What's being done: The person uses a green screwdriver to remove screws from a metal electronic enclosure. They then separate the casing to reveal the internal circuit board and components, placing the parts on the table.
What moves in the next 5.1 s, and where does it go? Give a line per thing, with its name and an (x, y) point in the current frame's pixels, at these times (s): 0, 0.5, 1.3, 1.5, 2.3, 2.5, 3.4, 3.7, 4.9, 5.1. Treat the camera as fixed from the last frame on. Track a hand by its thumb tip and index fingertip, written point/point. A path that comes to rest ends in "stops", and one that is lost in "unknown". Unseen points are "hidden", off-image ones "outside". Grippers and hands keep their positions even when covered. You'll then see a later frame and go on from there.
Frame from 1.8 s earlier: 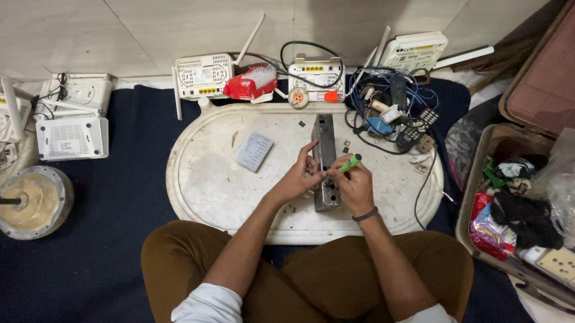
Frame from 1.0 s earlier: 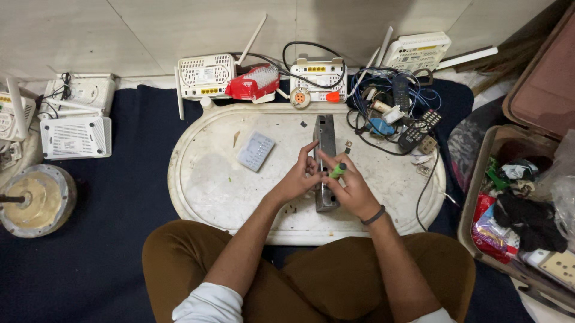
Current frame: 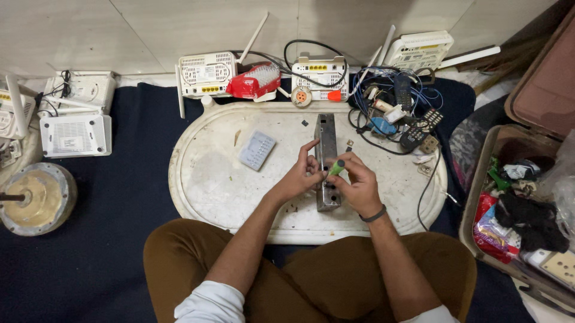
green screwdriver: (335, 170) (340, 170) (340, 168) (339, 166) (348, 168) (349, 168) (350, 166) (343, 160) stops
right hand: (328, 178)/(329, 160) (328, 179)/(327, 164) (331, 178)/(331, 169) (341, 172)/(338, 148) (331, 177)/(330, 163) (332, 177)/(330, 163) (333, 171)/(323, 159) (333, 170)/(344, 148) (338, 168)/(333, 156) (342, 165)/(339, 152)

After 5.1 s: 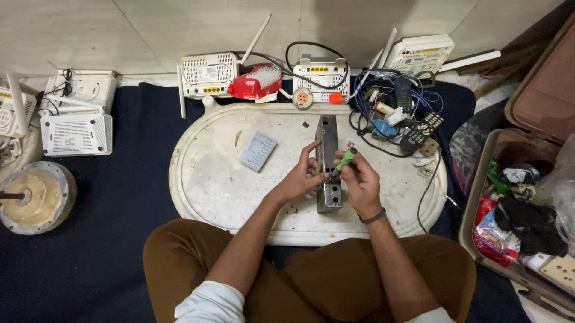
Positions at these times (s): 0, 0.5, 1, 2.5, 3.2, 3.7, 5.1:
green screwdriver: (344, 161) (356, 153) (358, 152) (379, 151) (344, 154) (347, 152) (357, 165)
left hand: (327, 177)/(319, 142) (327, 179)/(319, 141) (321, 168)/(324, 164) (319, 160)/(316, 149) (322, 163)/(317, 143) (327, 170)/(316, 145) (327, 185)/(339, 183)
right hand: (343, 167)/(340, 154) (360, 157)/(353, 147) (360, 156)/(355, 146) (380, 153)/(377, 147) (327, 164)/(335, 150) (336, 159)/(340, 146) (347, 173)/(348, 163)

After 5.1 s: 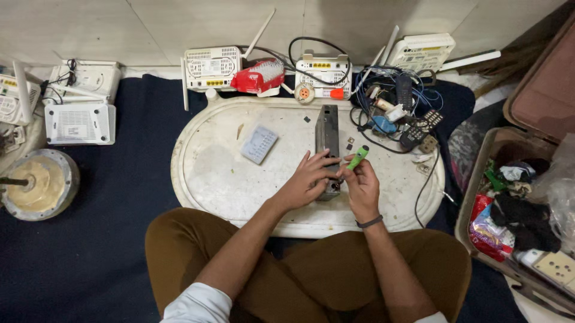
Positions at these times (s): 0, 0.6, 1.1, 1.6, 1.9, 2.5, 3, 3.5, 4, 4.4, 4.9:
green screwdriver: (355, 161) (344, 173) (343, 175) (333, 180) (336, 176) (349, 168) (348, 170) (349, 177) (347, 170) (344, 169) (337, 172)
left hand: (326, 181)/(337, 179) (322, 182)/(338, 172) (319, 181)/(337, 173) (320, 183)/(336, 178) (323, 184)/(339, 178) (333, 195)/(335, 190) (335, 196)/(338, 192) (333, 198)/(336, 192) stops
right hand: (346, 170)/(346, 160) (333, 180)/(336, 170) (331, 184)/(329, 176) (330, 189)/(322, 176) (331, 187)/(322, 178) (340, 179)/(332, 169) (336, 180)/(341, 174) (337, 184)/(335, 180) (334, 182)/(331, 167) (336, 177)/(336, 169) (335, 180)/(325, 174)

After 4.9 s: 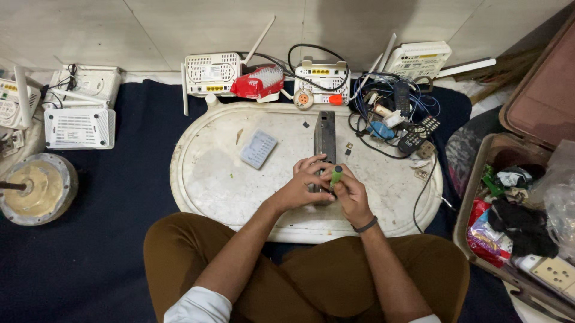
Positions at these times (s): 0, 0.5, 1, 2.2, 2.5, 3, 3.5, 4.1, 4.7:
green screwdriver: (336, 177) (351, 172) (346, 169) (345, 176) (348, 174) (340, 176) (345, 173) stops
left hand: (332, 204)/(331, 194) (334, 201)/(334, 194) (333, 197)/(336, 189) (332, 200)/(335, 192) (333, 198)/(335, 192) (333, 201)/(337, 192) (332, 192)/(336, 188) stops
right hand: (334, 185)/(324, 179) (338, 179)/(339, 171) (341, 180)/(341, 167) (337, 184)/(338, 174) (348, 183)/(339, 169) (337, 184)/(336, 171) (342, 180)/(337, 170) (345, 178)/(341, 166) (344, 178)/(340, 167)

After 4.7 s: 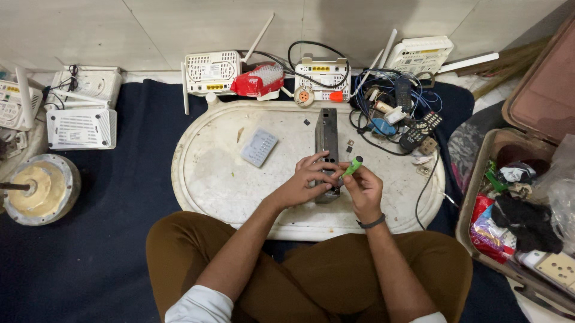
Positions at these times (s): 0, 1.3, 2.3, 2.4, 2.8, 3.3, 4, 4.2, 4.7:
right hand: (345, 176)/(342, 165) (347, 183)/(338, 167) (337, 184)/(339, 170) (340, 180)/(340, 172) (335, 184)/(339, 170) (344, 181)/(336, 168) (342, 184)/(341, 165) (339, 180)/(339, 170) (350, 174)/(343, 157)

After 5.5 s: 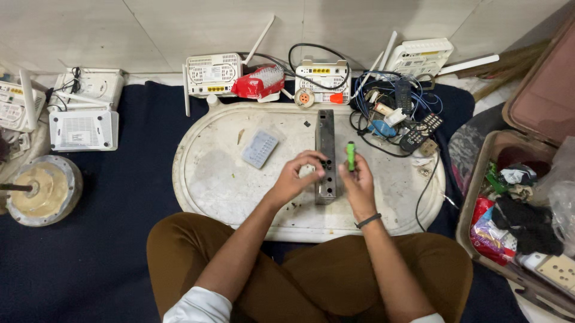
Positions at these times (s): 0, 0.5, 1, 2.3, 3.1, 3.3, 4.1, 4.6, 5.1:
green screwdriver: (350, 159) (340, 164) (340, 164) (332, 169) (342, 161) (350, 153) (389, 153) hidden hidden
dark metal electronic enclosure: (325, 156) (324, 157) (324, 157) (316, 157) (312, 156) (316, 153) (350, 171) (360, 168) (342, 170)
left hand: (323, 176)/(322, 173) (284, 189)/(283, 188) (313, 168)/(305, 171) (323, 167)/(308, 151) (291, 151)/(301, 155) (287, 148)/(302, 151) (324, 177)/(328, 192) (331, 188)/(331, 203) (329, 188)/(327, 180)
right hand: (340, 166)/(346, 150) (324, 175)/(333, 157) (327, 175)/(334, 158) (324, 176)/(328, 162) (337, 165)/(336, 161) (350, 160)/(344, 152) (402, 169)/(371, 150) (401, 154)/(375, 143) (363, 160)/(352, 153)

